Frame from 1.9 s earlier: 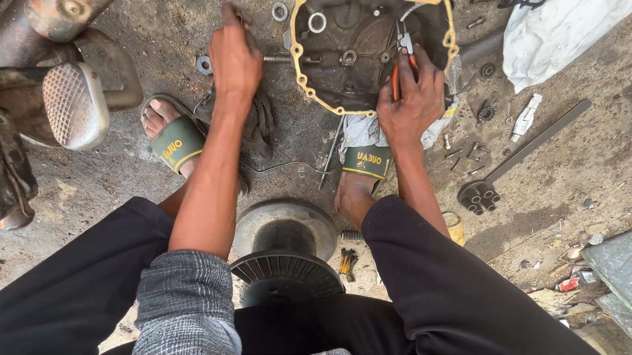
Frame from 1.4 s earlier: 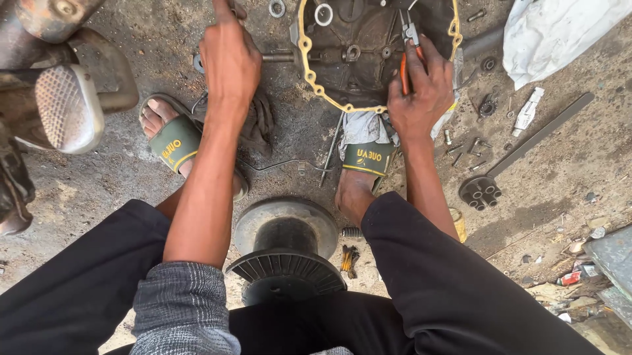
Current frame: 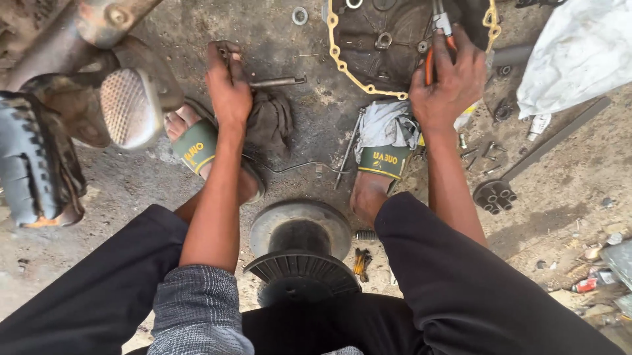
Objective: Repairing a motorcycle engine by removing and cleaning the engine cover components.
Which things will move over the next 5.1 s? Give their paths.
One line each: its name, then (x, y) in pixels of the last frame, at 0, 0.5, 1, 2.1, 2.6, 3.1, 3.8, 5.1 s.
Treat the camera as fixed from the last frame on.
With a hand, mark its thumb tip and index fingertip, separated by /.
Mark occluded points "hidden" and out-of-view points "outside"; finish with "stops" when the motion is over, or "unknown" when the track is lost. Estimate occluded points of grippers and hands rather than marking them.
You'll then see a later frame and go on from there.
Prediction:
engine cover with yellow gasket: (410, 35) (412, 33) (407, 35) (411, 26) (413, 31) (443, 57) (452, 58) (450, 59)
orange-handled pliers: (440, 37) (430, 47) (392, 62) (371, 57) (395, 66) (401, 105) (400, 110) (398, 111)
left hand: (232, 55)/(231, 50) (292, 43)/(285, 19) (330, 34)/(320, 16) (332, 34)/(323, 18) (350, 6)/outside (403, 37)/(380, 25) (412, 53)/(386, 42) (405, 52)/(379, 46)
right hand: (425, 68)/(438, 32) (421, 73)/(429, 41) (392, 77)/(390, 52) (382, 70)/(370, 52) (403, 81)/(395, 64) (396, 120)/(404, 106) (396, 131)/(402, 111) (396, 128)/(400, 104)

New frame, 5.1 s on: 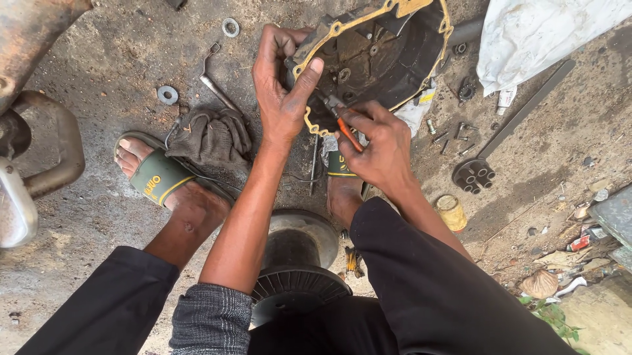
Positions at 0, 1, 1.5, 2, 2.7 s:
orange-handled pliers: (340, 118) (348, 115) (344, 123) (345, 116) (439, 120)
left hand: (322, 62)/(296, 59) (312, 61)/(285, 62) (321, 72)/(294, 71) (321, 76)/(294, 72) (310, 59)/(284, 63)
right hand: (343, 136)/(340, 111) (346, 133)/(347, 106) (347, 140)/(345, 119) (345, 135)/(346, 111) (416, 132)/(447, 98)

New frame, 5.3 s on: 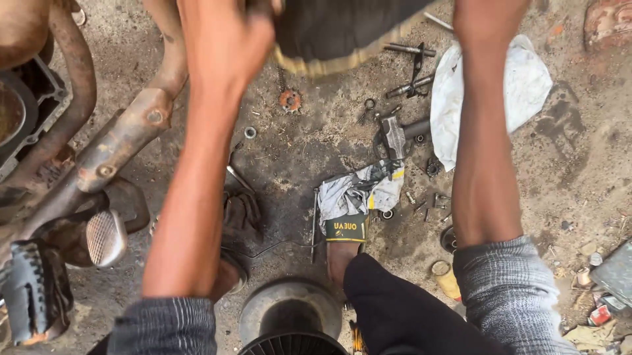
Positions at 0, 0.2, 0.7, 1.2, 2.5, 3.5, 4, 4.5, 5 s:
engine cover with yellow gasket: (351, 28) (337, 77) (295, 112) (303, 115) (307, 121) (314, 115) stops
orange-handled pliers: hidden (419, 45) (367, 122) (363, 132) stops
dark dirty rag: (240, 215) (240, 215) (240, 215) (227, 208) (308, 185) (286, 156) (285, 161) (273, 154) (277, 163)
left hand: (275, 31)/(253, 7) (286, 93)/(268, 74) (251, 127)/(235, 119) (266, 133)/(249, 114) (271, 129)/(259, 111) (287, 129)/(275, 109) (290, 132)/(277, 110) (284, 132)/(271, 110) (285, 136)/(276, 113)

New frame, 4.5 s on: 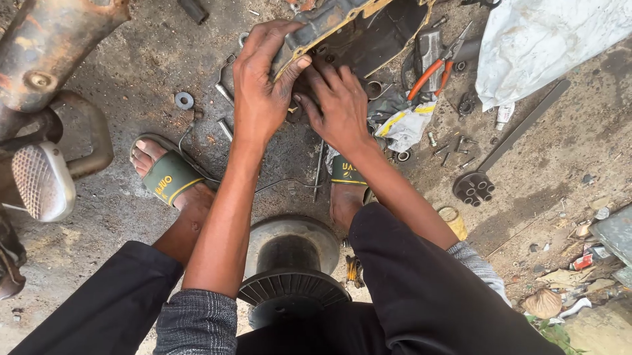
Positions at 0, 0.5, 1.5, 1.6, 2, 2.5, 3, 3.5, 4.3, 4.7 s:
engine cover with yellow gasket: (357, 35) (360, 39) (358, 72) (361, 73) (358, 74) (363, 76) (361, 75) (356, 73) (358, 67) (363, 60)
dark dirty rag: (311, 89) (309, 100) (313, 118) (313, 124) (312, 111) (309, 121) (320, 112) (321, 112) (336, 113) (310, 75)
left hand: (311, 60)/(297, 26) (313, 66)/(303, 31) (304, 74)/(293, 57) (307, 76)/(296, 59) (311, 84)/(299, 60) (254, 65)/(312, 58) (261, 68)/(313, 56) (256, 69)/(307, 57) (252, 59)/(304, 51) (253, 58)/(287, 50)
right hand: (304, 93)/(310, 69) (308, 99)/(301, 93) (304, 124)/(300, 115) (302, 121)/(299, 114) (310, 133)/(306, 128) (299, 120)/(293, 103) (295, 146)/(290, 106) (301, 145)/(294, 121) (302, 137)/(296, 113) (321, 74)/(320, 53)

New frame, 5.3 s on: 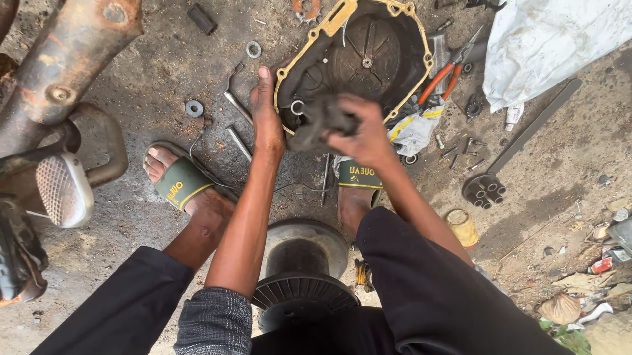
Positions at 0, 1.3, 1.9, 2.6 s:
engine cover with yellow gasket: (354, 64) (358, 63) (335, 71) (331, 39)
dark dirty rag: (322, 122) (328, 79) (350, 161) (368, 160)
left hand: (260, 69)/(286, 67) (290, 52)/(289, 55) (283, 52)/(267, 49) (281, 13)/outside
right hand: (329, 129)/(332, 111) (314, 91)/(312, 65) (349, 156)/(349, 144) (365, 123)/(365, 111)

